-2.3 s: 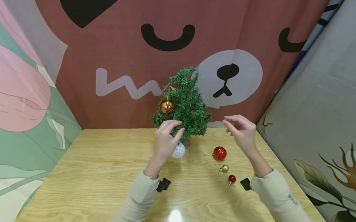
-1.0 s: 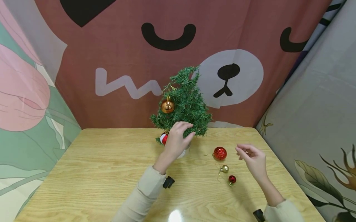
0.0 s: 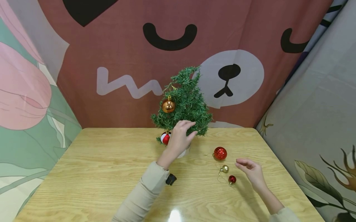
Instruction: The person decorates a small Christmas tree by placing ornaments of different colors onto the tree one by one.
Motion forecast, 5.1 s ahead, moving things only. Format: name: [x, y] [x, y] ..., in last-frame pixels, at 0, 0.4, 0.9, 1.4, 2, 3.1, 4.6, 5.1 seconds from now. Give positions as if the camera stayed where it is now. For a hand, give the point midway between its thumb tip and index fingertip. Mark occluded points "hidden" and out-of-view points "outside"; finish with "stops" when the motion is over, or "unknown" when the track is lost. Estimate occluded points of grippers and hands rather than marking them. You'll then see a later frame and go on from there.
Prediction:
small dark red ball ornament: [232, 179] [232, 179] [232, 179] [232, 179] [232, 179] [229, 172] [221, 158] [218, 154]
right hand: [238, 163] [237, 169] [234, 174] [234, 177] [232, 178] [230, 172] [222, 159] [220, 155]

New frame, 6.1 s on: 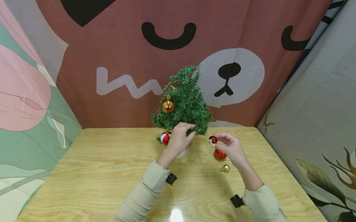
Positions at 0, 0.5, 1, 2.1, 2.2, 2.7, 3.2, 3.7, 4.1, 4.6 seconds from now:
small dark red ball ornament: [213, 140] [210, 137] [207, 135] [206, 137] [206, 137] [204, 139] stops
right hand: [216, 142] [212, 138] [209, 136] [208, 137] [208, 138] [205, 140] stops

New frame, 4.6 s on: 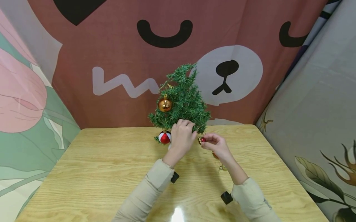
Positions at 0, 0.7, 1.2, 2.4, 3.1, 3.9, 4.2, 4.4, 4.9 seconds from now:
small dark red ball ornament: [202, 141] [200, 142] [194, 144] [192, 144] stops
left hand: [197, 127] [191, 133] [192, 131] [192, 129] [192, 128] [187, 124] [183, 122] stops
right hand: [204, 141] [202, 143] [196, 144] [192, 144] [198, 145] [212, 148] [217, 150] [220, 150] [224, 154]

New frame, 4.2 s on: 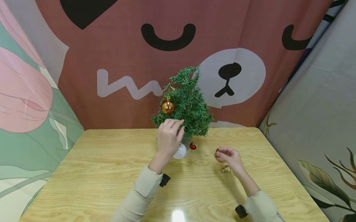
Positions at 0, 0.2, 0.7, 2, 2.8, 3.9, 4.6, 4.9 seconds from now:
small gold ball ornament: [227, 168] [227, 168] [227, 168] [228, 169] [224, 169] [217, 158] [211, 150] [209, 149]
left hand: [186, 123] [184, 123] [183, 123] [178, 120] stops
right hand: [220, 152] [223, 153] [227, 156] [229, 166] [226, 169] [219, 158] [213, 150] [210, 149]

